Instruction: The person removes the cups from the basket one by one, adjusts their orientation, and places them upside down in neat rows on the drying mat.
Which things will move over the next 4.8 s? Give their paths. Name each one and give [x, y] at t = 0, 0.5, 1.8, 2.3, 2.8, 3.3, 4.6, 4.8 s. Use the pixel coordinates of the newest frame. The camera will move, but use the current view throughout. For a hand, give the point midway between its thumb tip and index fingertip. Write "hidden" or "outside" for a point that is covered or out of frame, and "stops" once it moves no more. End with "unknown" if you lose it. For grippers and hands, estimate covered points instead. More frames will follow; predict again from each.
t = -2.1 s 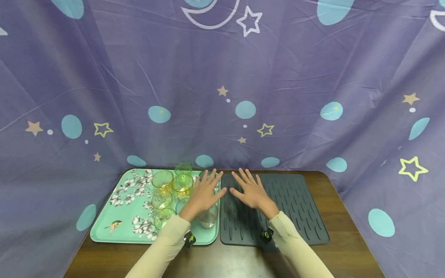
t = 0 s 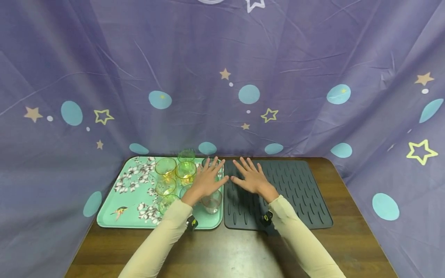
clear pink cup: [212, 202] [212, 202] [212, 202] [212, 202] [212, 201] [213, 201] [224, 207] [224, 205]
left hand: [221, 168] [212, 164] [205, 196] [207, 200] [208, 200] [210, 200] [222, 201] [224, 205]
right hand: [227, 168] [238, 159] [310, 166] [316, 184] [315, 193] stops

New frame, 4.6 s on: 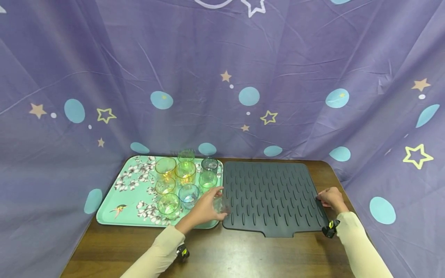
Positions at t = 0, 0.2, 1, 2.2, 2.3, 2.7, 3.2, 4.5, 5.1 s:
clear pink cup: [222, 206] [222, 205] [226, 195] [245, 158] [243, 158] [238, 162] [236, 168] hidden [232, 166]
left hand: [221, 201] [222, 205] [225, 195] [240, 160] [238, 160] [232, 161] [231, 165] [231, 162] [226, 163]

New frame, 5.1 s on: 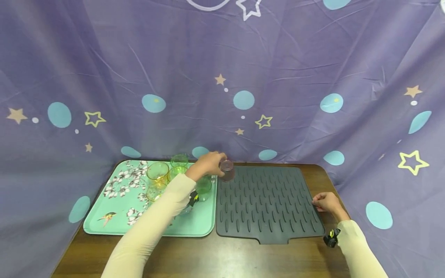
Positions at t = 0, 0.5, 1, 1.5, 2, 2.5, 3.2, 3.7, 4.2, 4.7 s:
clear green cup: [204, 188] [203, 187] [202, 186] [201, 185] [202, 185] [217, 191] [227, 167] [236, 159] [236, 158] [232, 174]
left hand: [220, 168] [215, 188] [210, 187] [210, 193] [208, 192] [209, 194] [222, 167] [232, 160] [232, 159] [228, 176]

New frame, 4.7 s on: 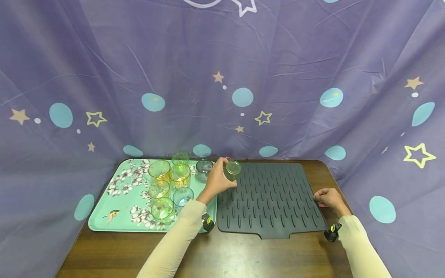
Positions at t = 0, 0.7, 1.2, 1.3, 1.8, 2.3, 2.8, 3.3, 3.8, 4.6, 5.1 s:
clear green cup: [232, 171] [232, 178] [231, 180] stops
clear green cup: [163, 210] [163, 210] [163, 210] [163, 210] [163, 210] [163, 210] [163, 210] [163, 210] [162, 211] [160, 202] [180, 177]
left hand: [228, 173] [227, 178] [227, 180] [226, 180] [221, 178] [181, 172] [148, 196] [148, 208] [156, 210] [156, 199] [176, 175]

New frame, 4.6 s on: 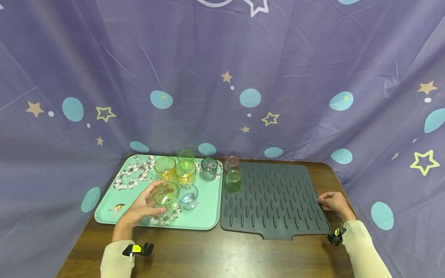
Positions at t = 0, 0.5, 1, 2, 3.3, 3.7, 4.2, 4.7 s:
clear green cup: [166, 198] [187, 174] [217, 153] [252, 151] [251, 164] [251, 164] [251, 164] hidden
left hand: [161, 195] [182, 172] [212, 149] [250, 152] [252, 162] stops

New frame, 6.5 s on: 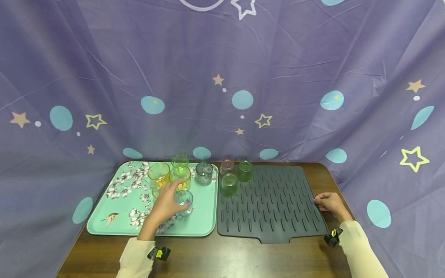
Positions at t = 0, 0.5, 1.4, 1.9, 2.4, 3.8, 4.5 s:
clear blue cup: [184, 203] [185, 202] [188, 204] [194, 192] [202, 178] [253, 177] [253, 183]
left hand: [181, 191] [182, 196] [184, 206] [190, 192] [195, 179] [250, 178] [252, 182]

